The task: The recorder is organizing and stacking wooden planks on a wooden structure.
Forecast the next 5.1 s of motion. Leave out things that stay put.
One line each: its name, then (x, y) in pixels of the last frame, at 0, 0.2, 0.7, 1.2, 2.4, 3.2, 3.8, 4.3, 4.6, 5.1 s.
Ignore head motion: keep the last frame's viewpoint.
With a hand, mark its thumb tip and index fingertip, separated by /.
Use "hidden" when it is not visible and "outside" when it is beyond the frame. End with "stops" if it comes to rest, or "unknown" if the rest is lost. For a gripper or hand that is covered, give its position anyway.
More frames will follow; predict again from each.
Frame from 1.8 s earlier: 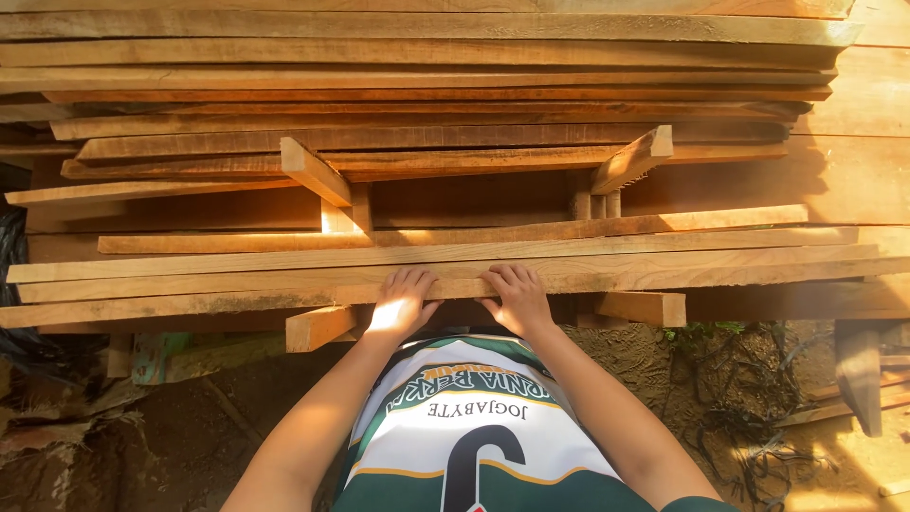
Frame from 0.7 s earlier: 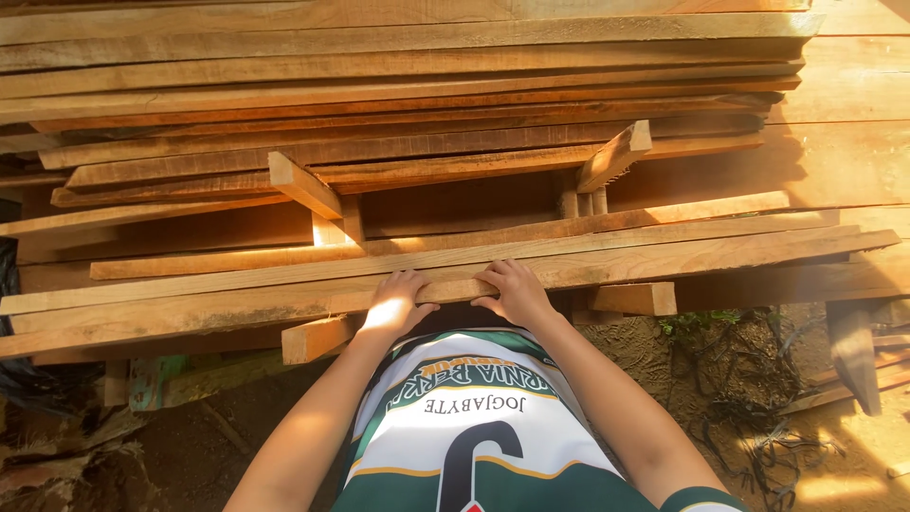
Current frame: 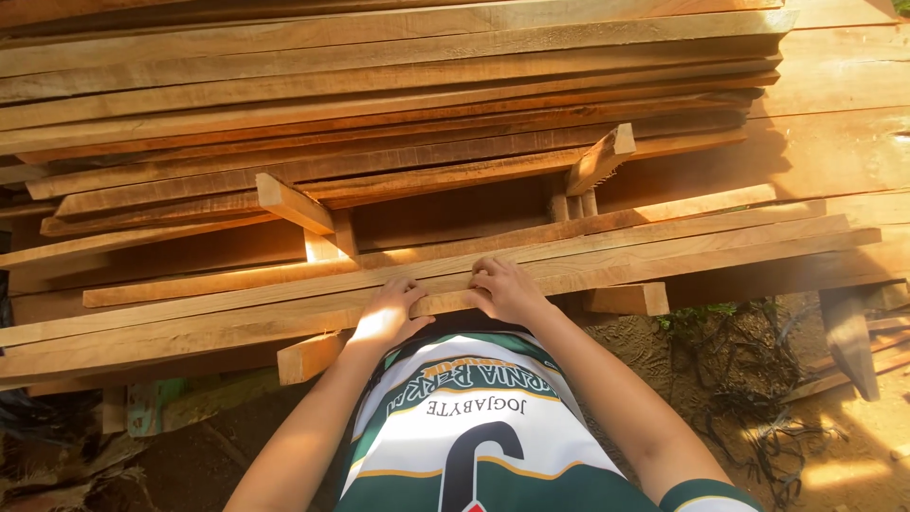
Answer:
left hand: (435, 322)/(426, 296) (430, 320)/(423, 296) (428, 317)/(422, 293) (432, 319)/(422, 284) (437, 275)/(422, 260) (429, 280)/(422, 264) (432, 312)/(423, 283) (429, 313)/(431, 288) (439, 298)/(429, 297) (440, 290)/(427, 292)
right hand: (466, 299)/(474, 289) (471, 311)/(474, 286) (468, 310)/(470, 285) (458, 294)/(473, 286) (462, 294)/(472, 286) (456, 311)/(452, 285) (459, 266)/(463, 254) (450, 250)/(471, 232) (451, 249)/(472, 233) (417, 70)/(426, 33)

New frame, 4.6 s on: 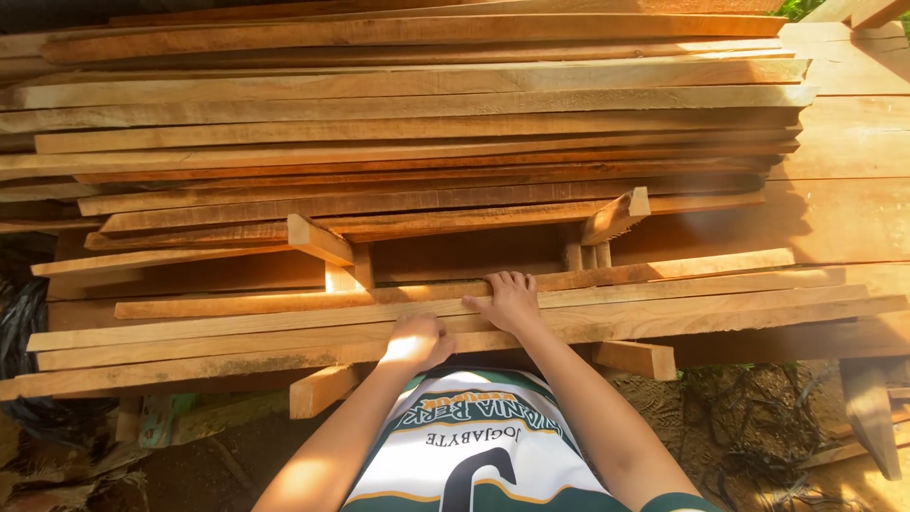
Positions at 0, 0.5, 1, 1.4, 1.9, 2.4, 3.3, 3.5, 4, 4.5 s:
long pale wooden plank: (427, 80) (427, 80) (429, 106) (424, 129) (459, 190) (461, 280) (450, 297) stops
left hand: (451, 344)/(441, 341) (452, 337)/(439, 336) (414, 163)/(378, 121) (346, 146)/(328, 105) (392, 216)/(378, 199) (419, 303)/(408, 279) (433, 317)/(416, 295) stops
right hand: (466, 297)/(487, 280) (445, 132)/(456, 100) (464, 125)/(469, 88) (514, 135)/(506, 106) (505, 190)/(525, 180) (510, 285)/(526, 268) (503, 291)/(507, 283) (498, 294)/(506, 283) (498, 297)/(507, 284) (493, 305)/(500, 281)

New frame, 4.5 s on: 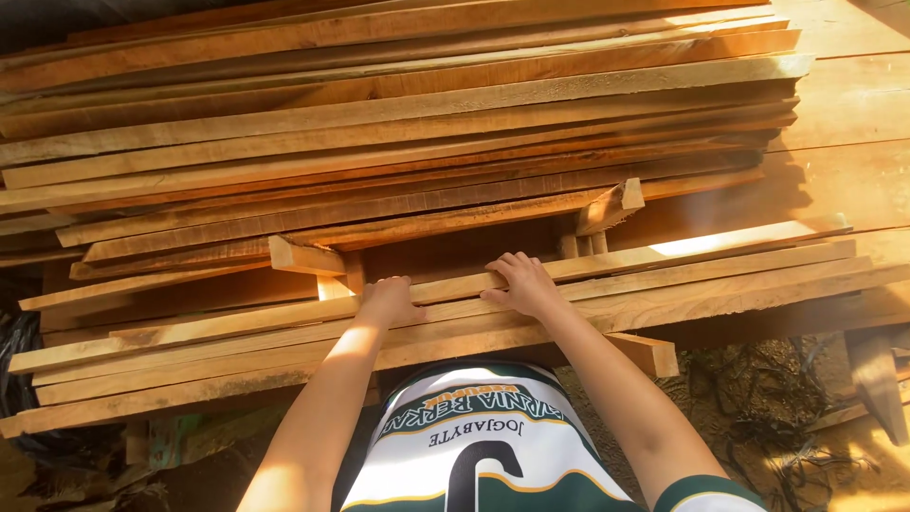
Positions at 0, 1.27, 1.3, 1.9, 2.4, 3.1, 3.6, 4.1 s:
right hand: (485, 296)/(490, 272) (473, 292)/(483, 279) (473, 293)/(483, 279) (475, 299)/(485, 288) (472, 297)/(466, 278) (464, 292)/(473, 279) (445, 290)/(476, 283) (445, 291)/(472, 285)

